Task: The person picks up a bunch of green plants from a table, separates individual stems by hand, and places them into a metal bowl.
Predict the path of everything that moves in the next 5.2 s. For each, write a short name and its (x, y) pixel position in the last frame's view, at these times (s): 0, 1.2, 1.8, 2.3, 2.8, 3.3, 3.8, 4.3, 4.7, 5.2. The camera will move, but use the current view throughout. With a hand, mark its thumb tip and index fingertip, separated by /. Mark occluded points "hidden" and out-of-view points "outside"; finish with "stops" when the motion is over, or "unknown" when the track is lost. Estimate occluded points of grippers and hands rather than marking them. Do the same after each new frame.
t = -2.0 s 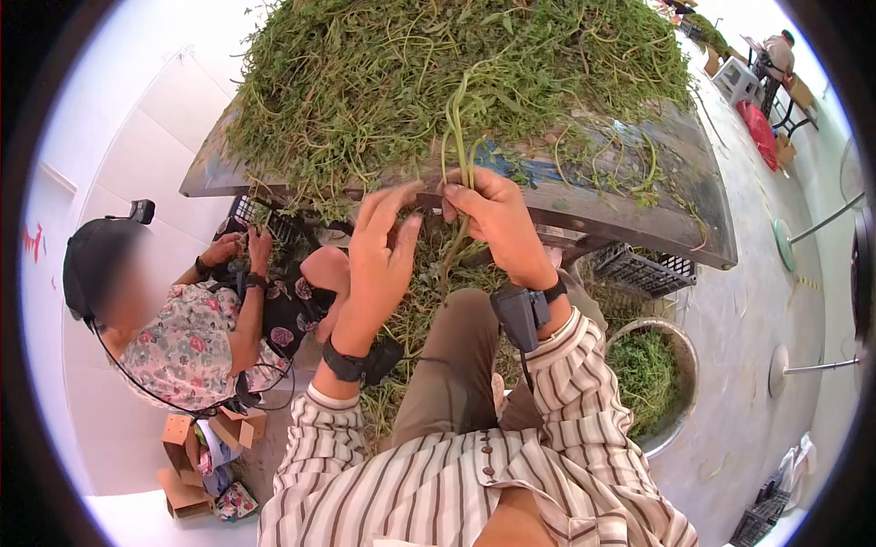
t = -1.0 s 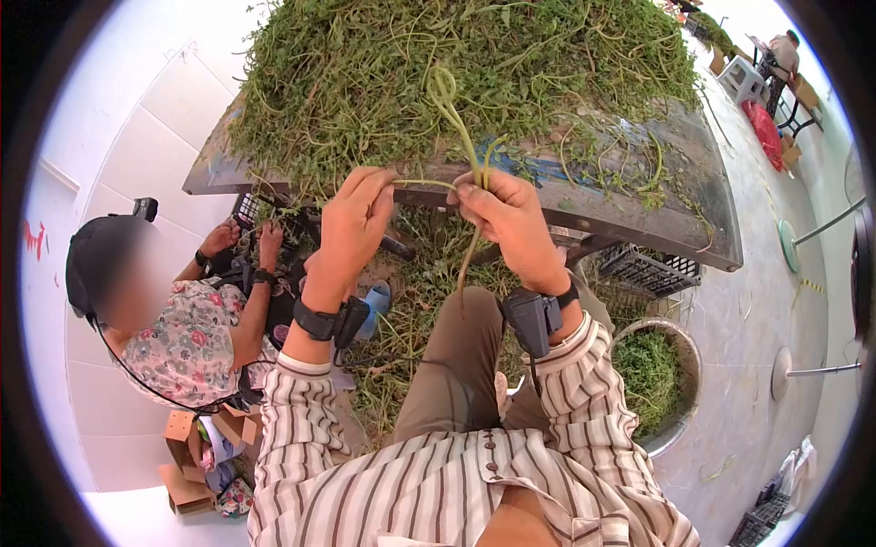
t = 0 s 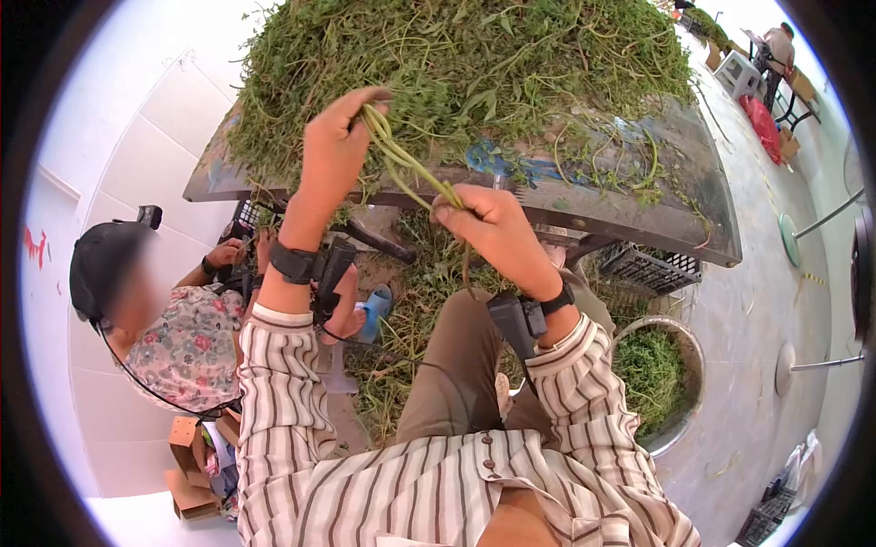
bunch of long green stems: (418, 171) (460, 151) (462, 163) (463, 177) (444, 180) (441, 189) (414, 204) (461, 180) (444, 188) (435, 198)
left hand: (378, 112)/(382, 90) (443, 176)/(423, 172) (399, 210)/(389, 197) (403, 222)/(397, 214) (442, 228)/(427, 219) (426, 240)/(419, 252) (408, 268)/(403, 287) (352, 315)/(364, 331) (330, 286)/(349, 296) (390, 266)/(383, 251)
right hand: (445, 213)/(450, 213) (457, 167)/(446, 171) (502, 148)/(483, 147) (459, 164)/(454, 179) (435, 175)/(432, 190) (438, 181)/(432, 198) (408, 195)/(415, 219) (462, 156)/(458, 171) (456, 160)/(448, 172) (445, 170)/(439, 183)

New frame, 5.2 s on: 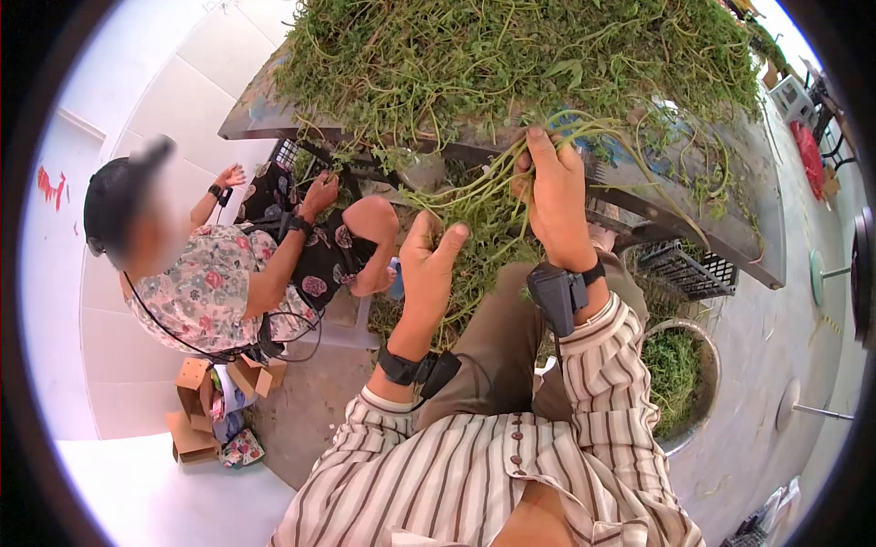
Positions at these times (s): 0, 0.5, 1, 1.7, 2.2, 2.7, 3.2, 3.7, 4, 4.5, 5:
bunch of long green stems: (520, 156) (512, 161) (518, 164) (470, 182) (596, 126) (556, 177) (545, 171) (530, 164) (526, 158) (607, 137) (572, 153)
handful of torn leafy tops: hidden hidden hidden hidden (345, 332) (375, 280) (476, 257) (451, 237) (438, 222) (367, 268) (470, 220)
left hand: (458, 221)/(449, 204) (489, 214)/(480, 211) (476, 232)/(472, 224) (433, 282)/(431, 272) (361, 327)/(367, 320) (395, 276)/(403, 280) (503, 257)/(493, 233) (467, 237)/(470, 240) (444, 225)/(452, 225) (346, 251)/(350, 266) (503, 225)/(495, 197)
right hand: (538, 128)/(527, 141) (524, 134)/(509, 153) (529, 131)/(510, 157) (464, 157)/(456, 196) (607, 92)/(581, 115) (564, 144)/(542, 170) (555, 138)/(537, 162) (539, 130)/(523, 159) (531, 133)/(516, 165) (626, 110)/(601, 129) (593, 123)/(574, 142)

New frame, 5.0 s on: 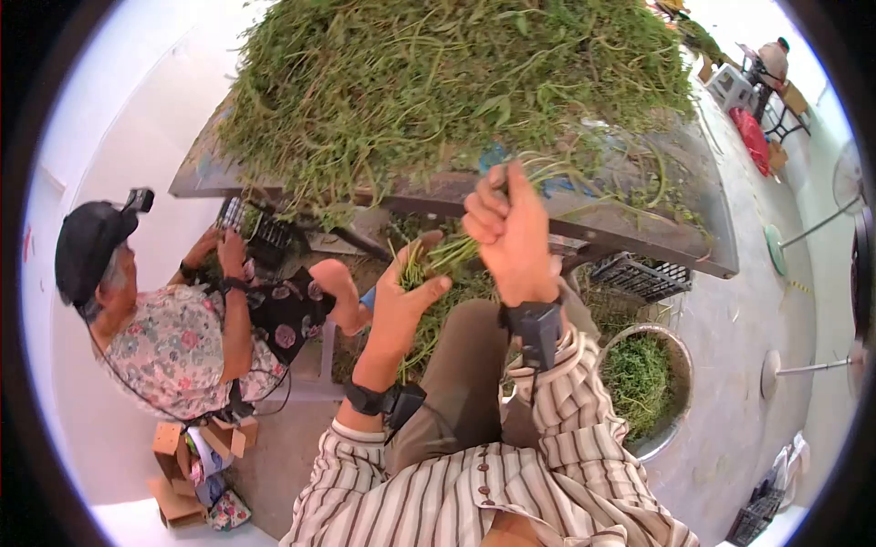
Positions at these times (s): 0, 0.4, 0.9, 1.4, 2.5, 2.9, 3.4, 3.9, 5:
bunch of long green stems: (500, 194) (524, 179) (504, 180) (504, 178) (443, 152) (536, 177) (430, 205) (407, 212) (507, 168)
handful of torn leafy tops: (411, 271) (415, 308) (307, 301) (642, 223) hidden hidden hidden hidden hidden
left hand: (441, 272)/(432, 245) (430, 309)/(427, 308) (280, 286)/(299, 267) (628, 282)/(623, 222) (371, 168)/(388, 174) (294, 218)/(313, 213) (391, 246)/(404, 236) (337, 218)/(338, 215) (362, 270)/(370, 265)
right hand: (518, 161)/(500, 184) (540, 154)/(522, 181) (496, 163)/(478, 196) (499, 166)/(479, 188) (464, 176)/(439, 185) (538, 155)/(523, 171) (417, 212)/(418, 232) (396, 234)/(398, 232) (499, 166)/(491, 194)

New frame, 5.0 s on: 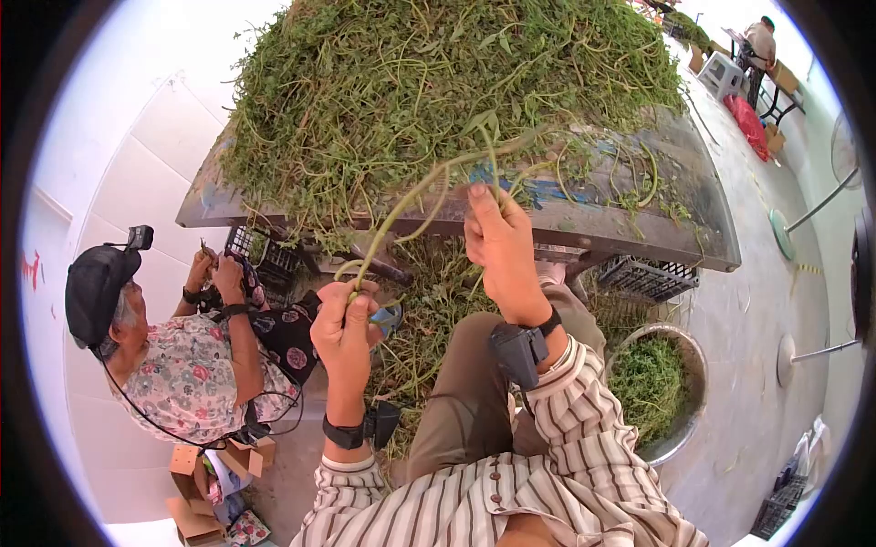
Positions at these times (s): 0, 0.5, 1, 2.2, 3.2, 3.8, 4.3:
bunch of long green stems: (493, 185) (458, 217) (410, 242) (470, 218) (383, 250) (351, 256) (367, 255)
left hand: (361, 293)/(369, 287) (387, 307)/(386, 297) (304, 261)/(318, 261) (389, 281)/(382, 284) (380, 268)/(380, 275) (357, 269)/(372, 274) (354, 258)/(367, 262)
right hand: (484, 184)/(479, 212) (441, 212)/(421, 239) (395, 264)/(409, 290) (436, 213)/(426, 218) (400, 269)/(406, 264) (384, 272)/(379, 284) (384, 272)/(369, 284)

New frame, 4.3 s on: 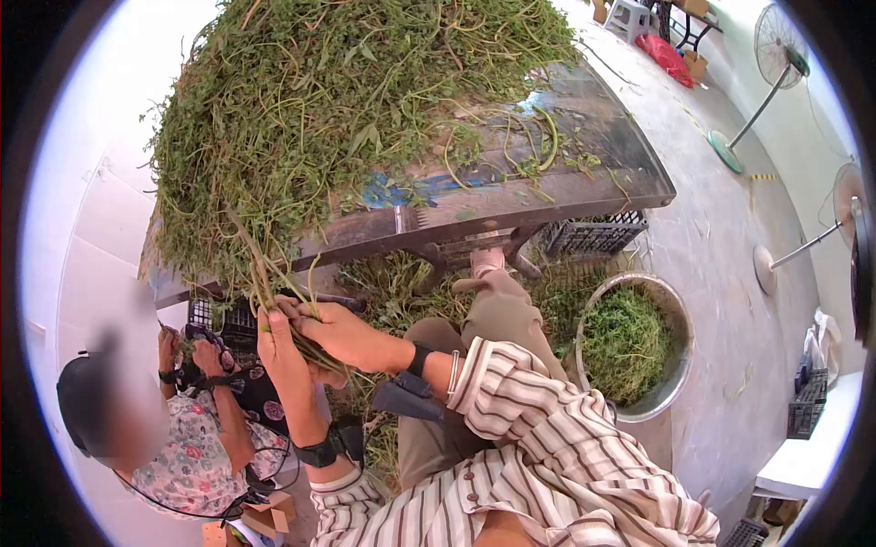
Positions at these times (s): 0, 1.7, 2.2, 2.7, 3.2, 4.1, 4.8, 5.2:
loose green plant scraps: (541, 153) (541, 153) (545, 155) (573, 116) (624, 135) (448, 145) (643, 301) hidden
left hand: (270, 310)/(286, 309) (299, 349)/(310, 334) (312, 352)/(323, 339) (302, 362)/(317, 354) (312, 369)/(325, 361) (302, 389)/(315, 380) (332, 378)/(344, 370) (326, 383)/(340, 374)
right hand: (297, 316)/(289, 330) (629, 232)/(625, 234) (566, 168)/(560, 157) (575, 105)/(569, 102) (636, 136)/(634, 137) (430, 166)/(437, 163) (648, 284)/(644, 303) (648, 235)/(639, 236)

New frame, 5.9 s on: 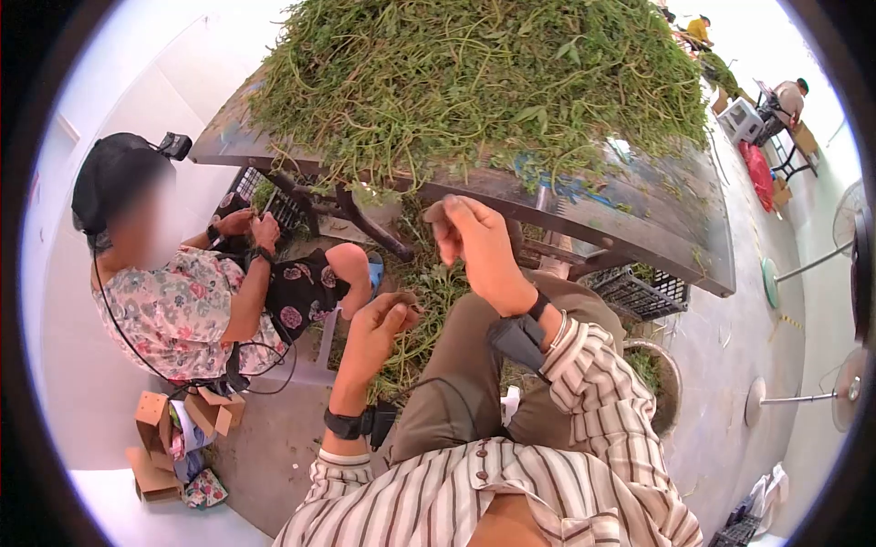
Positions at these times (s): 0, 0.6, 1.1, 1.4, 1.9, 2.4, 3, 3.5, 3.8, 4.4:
short green sprig: hidden hidden hidden hidden hidden hidden (434, 89) (442, 49) (459, 62) (515, 136)
left hand: (403, 306)/(412, 302) (405, 201)/(406, 190) (408, 145)/(399, 135) (386, 128)/(377, 126) (412, 118)/(391, 128) (435, 96)/(426, 95) (441, 101)/(432, 97) (447, 59)/(441, 56) (460, 77)/(461, 72) (518, 150)/(509, 151)
right hand: (452, 203)/(436, 226) (494, 189)/(474, 201) (496, 188)/(476, 201) (498, 185)/(479, 199) (508, 182)/(488, 198) (508, 184)/(490, 198) (503, 186)/(487, 203) (507, 185)/(491, 201) (508, 183)/(492, 194) (511, 175)/(499, 193)

